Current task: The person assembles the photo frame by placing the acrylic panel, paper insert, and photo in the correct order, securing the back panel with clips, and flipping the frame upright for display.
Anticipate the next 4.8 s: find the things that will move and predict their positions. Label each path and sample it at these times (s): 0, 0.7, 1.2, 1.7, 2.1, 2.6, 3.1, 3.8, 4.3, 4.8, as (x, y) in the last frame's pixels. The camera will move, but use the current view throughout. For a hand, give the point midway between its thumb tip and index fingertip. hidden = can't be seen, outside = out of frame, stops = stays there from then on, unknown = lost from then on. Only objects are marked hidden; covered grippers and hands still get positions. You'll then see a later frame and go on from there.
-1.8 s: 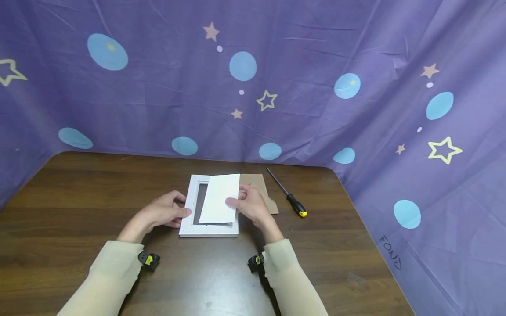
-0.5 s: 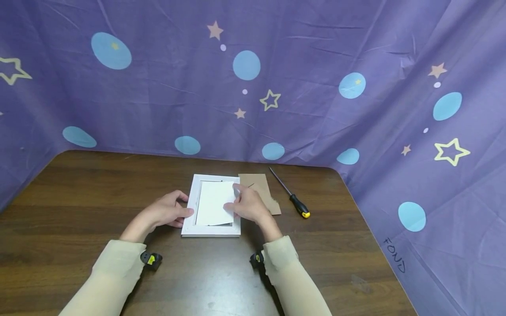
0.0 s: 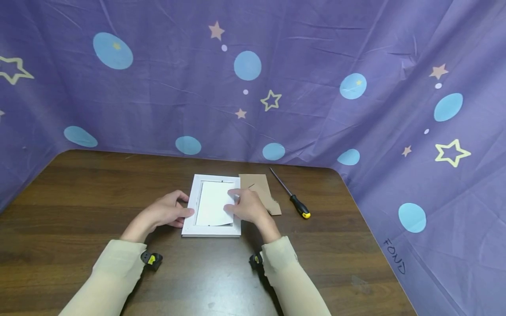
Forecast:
right hand: (221, 199) (220, 200) (219, 200) (239, 185) (257, 188) (260, 195) (261, 198) (265, 195) (267, 187) (258, 181)

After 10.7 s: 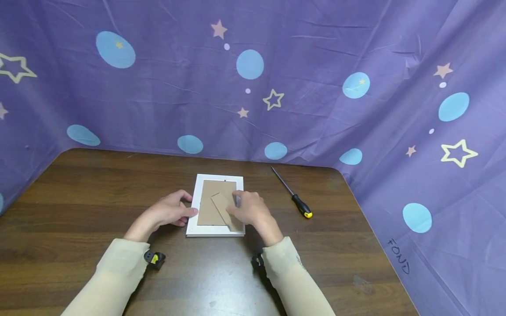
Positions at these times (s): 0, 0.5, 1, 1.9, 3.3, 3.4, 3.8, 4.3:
black and yellow screwdriver: (293, 195) (293, 195) (293, 195) (292, 194) (268, 183) (267, 182) (262, 177) (258, 168)
right hand: (225, 199) (225, 199) (225, 199) (293, 196) (262, 186) (260, 185) (256, 181) (252, 171)

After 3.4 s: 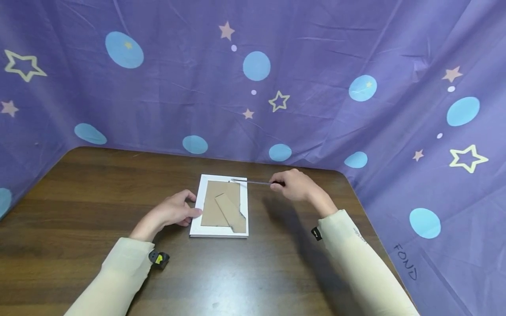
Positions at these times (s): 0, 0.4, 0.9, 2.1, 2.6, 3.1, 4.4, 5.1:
black and yellow screwdriver: (272, 183) (267, 179) (263, 169) (258, 169) (256, 160) (247, 165) (239, 183) (244, 186)
right hand: (264, 186) (261, 182) (257, 172) (253, 170) (251, 162) (249, 162) (244, 187) (242, 191)

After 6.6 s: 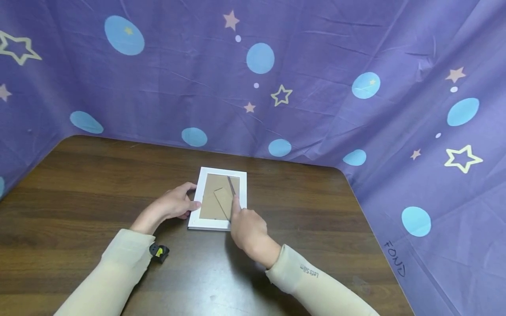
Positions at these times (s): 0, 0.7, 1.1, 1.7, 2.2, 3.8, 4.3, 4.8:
black and yellow screwdriver: (235, 195) (237, 195) (237, 195) (259, 187) (246, 188) hidden hidden hidden
right hand: (232, 206) (235, 206) (236, 205) (251, 192) (245, 190) unknown

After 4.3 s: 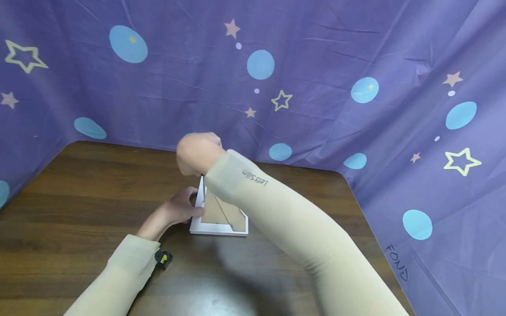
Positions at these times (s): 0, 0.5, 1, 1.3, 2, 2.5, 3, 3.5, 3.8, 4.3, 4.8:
black and yellow screwdriver: hidden hidden (219, 178) (224, 178) (239, 186) (246, 189) (251, 195) (252, 201) stops

